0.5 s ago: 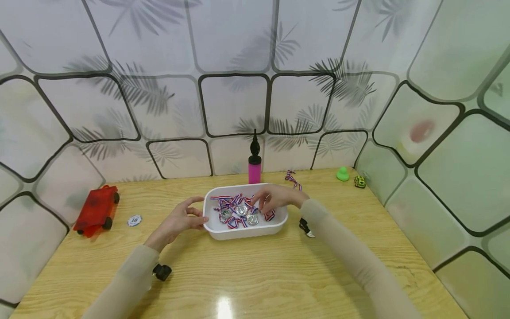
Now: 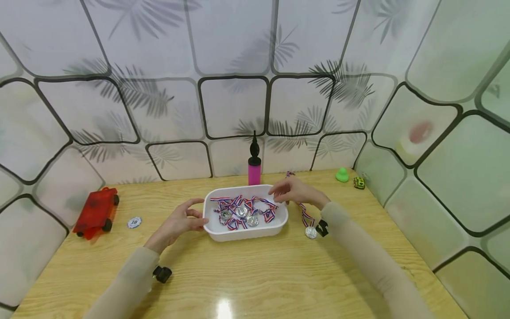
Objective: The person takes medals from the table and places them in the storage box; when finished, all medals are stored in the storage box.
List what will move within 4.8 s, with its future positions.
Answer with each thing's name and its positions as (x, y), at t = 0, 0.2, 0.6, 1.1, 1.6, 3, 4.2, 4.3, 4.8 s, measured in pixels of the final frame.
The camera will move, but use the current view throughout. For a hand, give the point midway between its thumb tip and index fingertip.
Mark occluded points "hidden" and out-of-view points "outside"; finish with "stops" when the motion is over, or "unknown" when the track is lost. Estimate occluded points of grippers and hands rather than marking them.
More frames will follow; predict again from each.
silver medal with striped ribbon: (311, 232) (311, 232) (311, 232) (311, 232) (311, 232) (305, 226) (304, 199) (306, 195) (308, 173)
right hand: (272, 198) (279, 196) (292, 198) (305, 210) (309, 223) (304, 227) (306, 197) (306, 193) (308, 172)

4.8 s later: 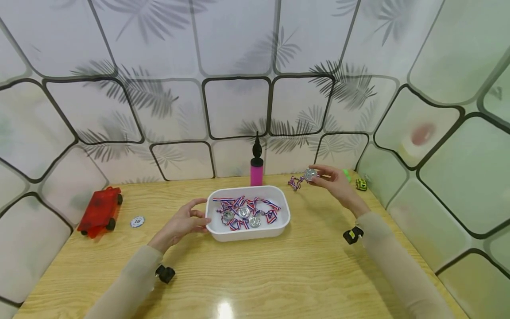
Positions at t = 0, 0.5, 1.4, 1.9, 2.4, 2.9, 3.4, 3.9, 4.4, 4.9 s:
silver medal with striped ribbon: (310, 175) (307, 156) (301, 133) (291, 133) (279, 144) (273, 163) (269, 178) (277, 187) (269, 197) (258, 198)
right hand: (310, 173) (307, 155) (302, 133) (291, 131) (280, 144) (273, 162) (269, 177) (277, 186) (268, 197) (257, 196)

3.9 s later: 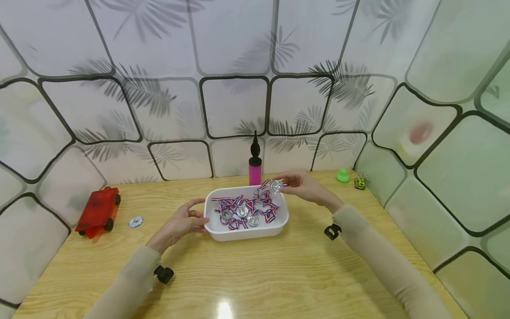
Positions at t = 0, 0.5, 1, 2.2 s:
silver medal with striped ribbon: (276, 186) (268, 196) (257, 197) (259, 203)
right hand: (275, 185) (267, 196) (255, 195) (256, 194)

